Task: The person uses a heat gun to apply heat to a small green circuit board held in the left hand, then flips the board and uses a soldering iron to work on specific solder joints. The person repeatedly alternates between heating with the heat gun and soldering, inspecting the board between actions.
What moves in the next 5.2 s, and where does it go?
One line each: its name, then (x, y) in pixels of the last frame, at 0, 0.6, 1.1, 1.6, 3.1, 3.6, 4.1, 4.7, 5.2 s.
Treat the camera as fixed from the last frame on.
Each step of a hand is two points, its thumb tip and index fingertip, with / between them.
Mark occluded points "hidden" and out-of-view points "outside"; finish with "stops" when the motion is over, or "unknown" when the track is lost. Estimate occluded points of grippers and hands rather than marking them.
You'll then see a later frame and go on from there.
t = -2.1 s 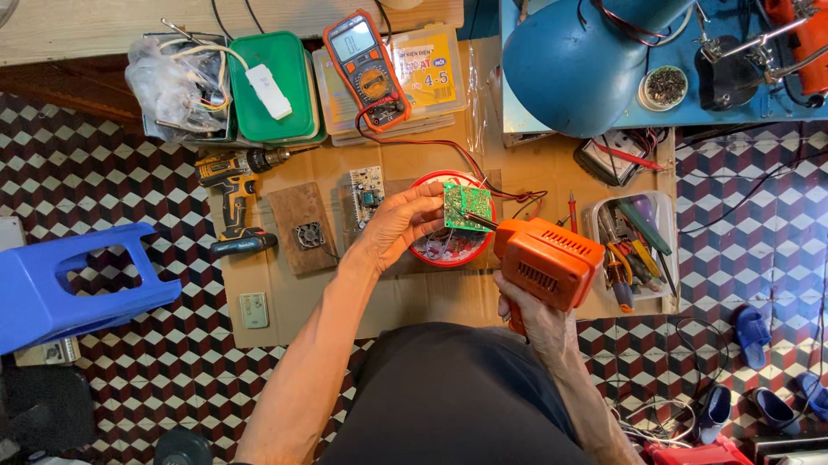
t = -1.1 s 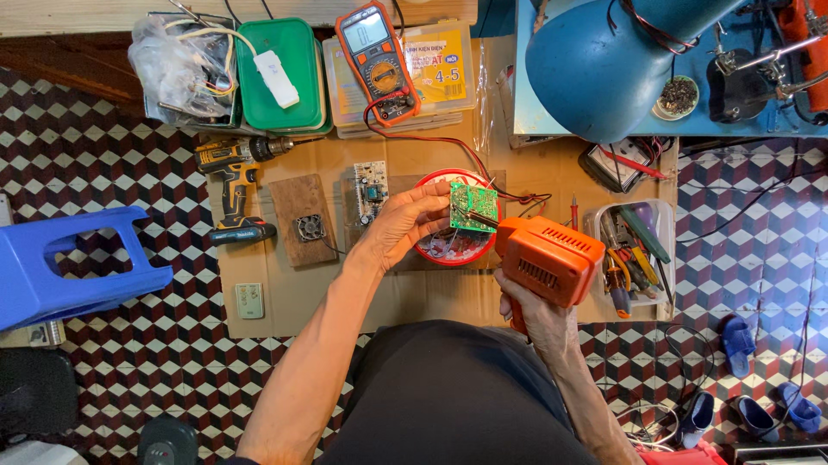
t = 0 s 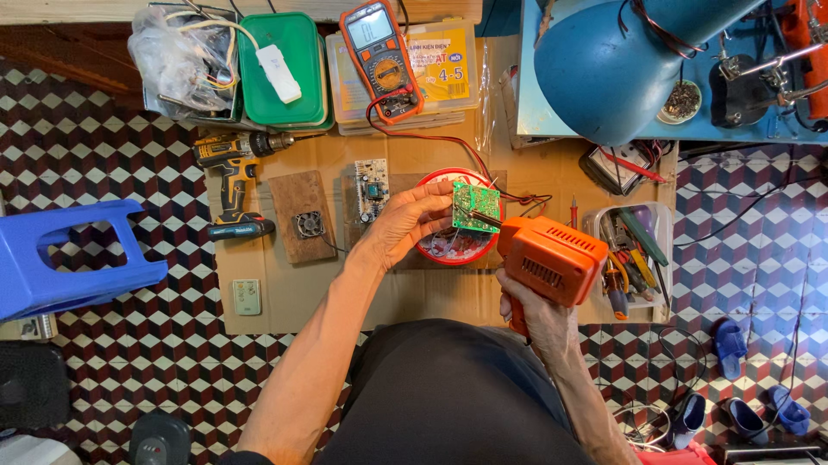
small green circuit board: (476, 207) (477, 208) (476, 204) (457, 215) (431, 218) (399, 190) (398, 216) (437, 220) (458, 215)
orange soldering gun: (551, 260) (553, 259) (555, 258) (621, 268) (687, 198) (691, 194) (701, 207) stops
left hand: (443, 195)/(454, 186) (445, 199)/(455, 187) (439, 198)/(451, 186) (430, 229)/(418, 213) (409, 230)/(411, 219) (375, 198)/(392, 189) (375, 205)/(396, 199) (424, 217)/(434, 199) (451, 209)/(461, 194)
right hand: (503, 275)/(503, 269) (504, 275)/(504, 270) (506, 274)/(508, 264) (572, 271)/(560, 260) (643, 189)/(687, 178) (650, 186)/(666, 181) (650, 199)/(664, 194) stops

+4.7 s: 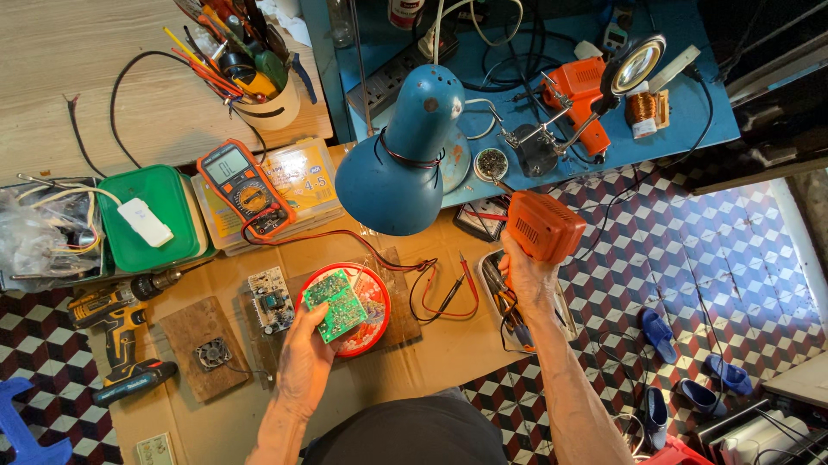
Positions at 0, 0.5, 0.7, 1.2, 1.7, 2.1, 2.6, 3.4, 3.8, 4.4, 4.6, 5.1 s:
small green circuit board: (335, 305) (352, 294) (363, 289) (361, 277) (365, 274) (364, 288) (363, 291) (363, 292) (362, 295) stops
orange soldering gun: (543, 227) (545, 223) (558, 213) (571, 206) (542, 282) (476, 299) (466, 297) (465, 297) (459, 299) stops
left hand: (320, 307)/(329, 287) (342, 292)/(350, 275) (351, 291)/(358, 279) (360, 296)/(352, 285) (365, 290)/(349, 274) (358, 293)/(354, 266) (357, 294)/(354, 273) (356, 294)/(353, 274) (355, 296)/(350, 275) (353, 300)/(349, 281) (353, 299)/(339, 278) (354, 307)/(347, 280)
right hand: (504, 232)/(519, 221) (506, 230)/(519, 219) (514, 220)/(526, 211) (526, 213)/(534, 209) (492, 298)/(493, 283) (431, 325)/(433, 321) (425, 324)/(425, 318) (424, 325)/(424, 317) (418, 326)/(420, 321) (416, 329)/(419, 326) stops

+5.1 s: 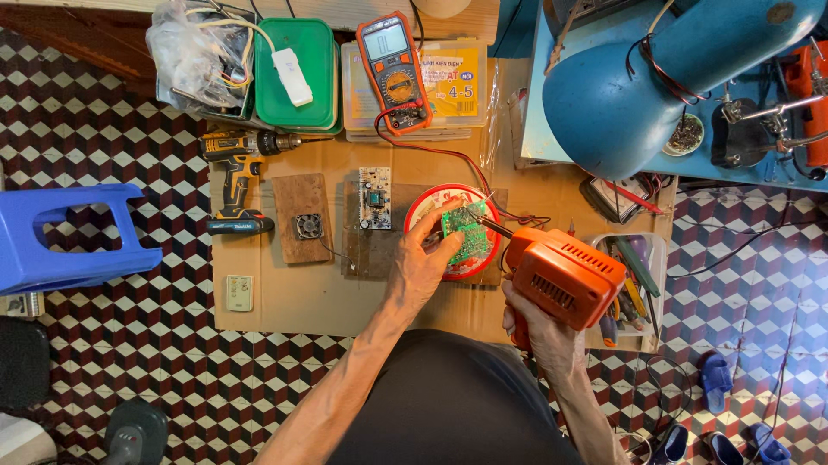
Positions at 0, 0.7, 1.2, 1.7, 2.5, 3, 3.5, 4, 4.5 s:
small green circuit board: (466, 232) (461, 230) (459, 225) (460, 223) stops
orange soldering gun: (565, 275) (569, 279) (568, 276) (563, 275) (558, 272) (559, 272) (556, 270) (548, 270) (557, 272)
left hand: (459, 238)/(458, 208) (447, 210)/(449, 198) (465, 250)/(449, 191) (464, 245)/(452, 190) (463, 243)/(453, 187) (462, 243)/(452, 189) (467, 239)/(454, 188) stops
right hand: (510, 286)/(510, 285) (521, 292)/(523, 286) (520, 290)/(523, 282) (517, 289)/(517, 287) (512, 285)/(515, 281) (514, 286)/(514, 283) (510, 280)/(513, 272) stops

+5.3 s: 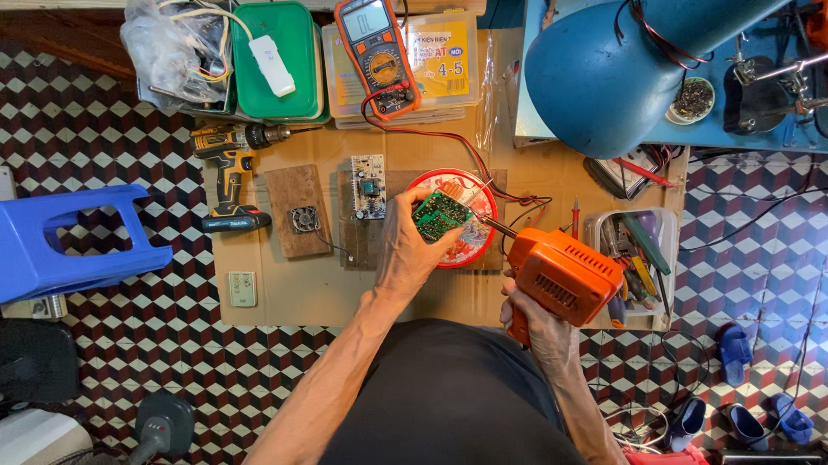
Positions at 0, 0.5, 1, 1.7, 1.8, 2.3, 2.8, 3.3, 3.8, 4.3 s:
small green circuit board: (441, 217) (450, 215) (453, 205) stops
orange soldering gun: (565, 274) (564, 274) (559, 273) (546, 260) (546, 261) stops
left hand: (461, 229)/(424, 191) (456, 221)/(429, 206) (427, 202)/(436, 188) (432, 195)/(441, 194) (433, 196)/(441, 194) (433, 198)/(439, 197) (434, 201)/(439, 198) (436, 209)/(437, 199) (437, 209)/(441, 198) (434, 212)/(431, 203)
right hand: (511, 285)/(512, 274) (508, 285)/(507, 284) (504, 286)/(505, 279) (492, 273)/(494, 269) (493, 275)/(496, 268) stops

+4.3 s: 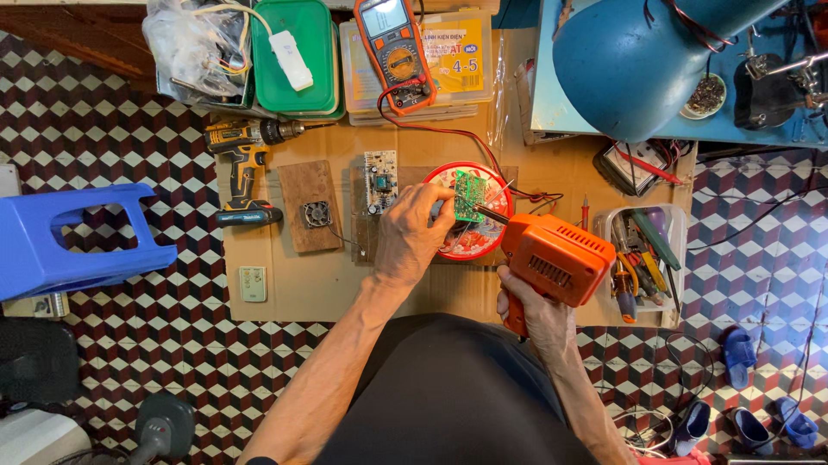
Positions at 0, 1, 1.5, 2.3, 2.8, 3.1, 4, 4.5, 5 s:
left hand: (448, 204)/(446, 194) (445, 201)/(441, 182) (443, 202)/(440, 186) (443, 211)/(444, 198) (444, 208)/(442, 191) (446, 210)/(446, 194) (456, 222)/(454, 189) stops

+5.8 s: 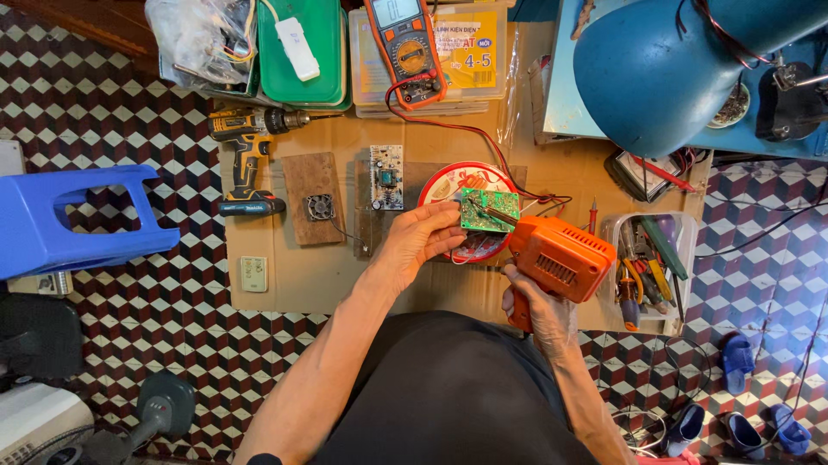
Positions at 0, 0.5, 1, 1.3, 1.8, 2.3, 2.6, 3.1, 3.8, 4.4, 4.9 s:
small green circuit board: (489, 211) (487, 210) (488, 208) (487, 207) (487, 205) (487, 205) (487, 205) (487, 205) (508, 195) (577, 164) (574, 152)
orange soldering gun: (560, 258) (558, 259) (558, 257) (560, 254) (577, 261) (662, 301) (663, 280) (657, 260) (666, 264) stops
left hand: (448, 214)/(456, 208) (447, 215)/(445, 191) (456, 212)/(458, 196) (446, 210)/(449, 192) (444, 201)/(438, 178) (446, 192)/(442, 174) (444, 191)/(442, 183) (447, 182)/(443, 174) (473, 203)/(471, 190) (544, 174)/(551, 158) (543, 172)/(546, 150)
right hand: (510, 270)/(515, 260) (509, 271)/(514, 258) (509, 268)/(515, 256) (510, 265)/(514, 254) (524, 272)/(528, 252) (636, 314)/(678, 325) (640, 301)/(682, 304) (641, 277)/(657, 269) (517, 227)/(508, 235) (594, 187)/(590, 171) (588, 173)/(597, 157)

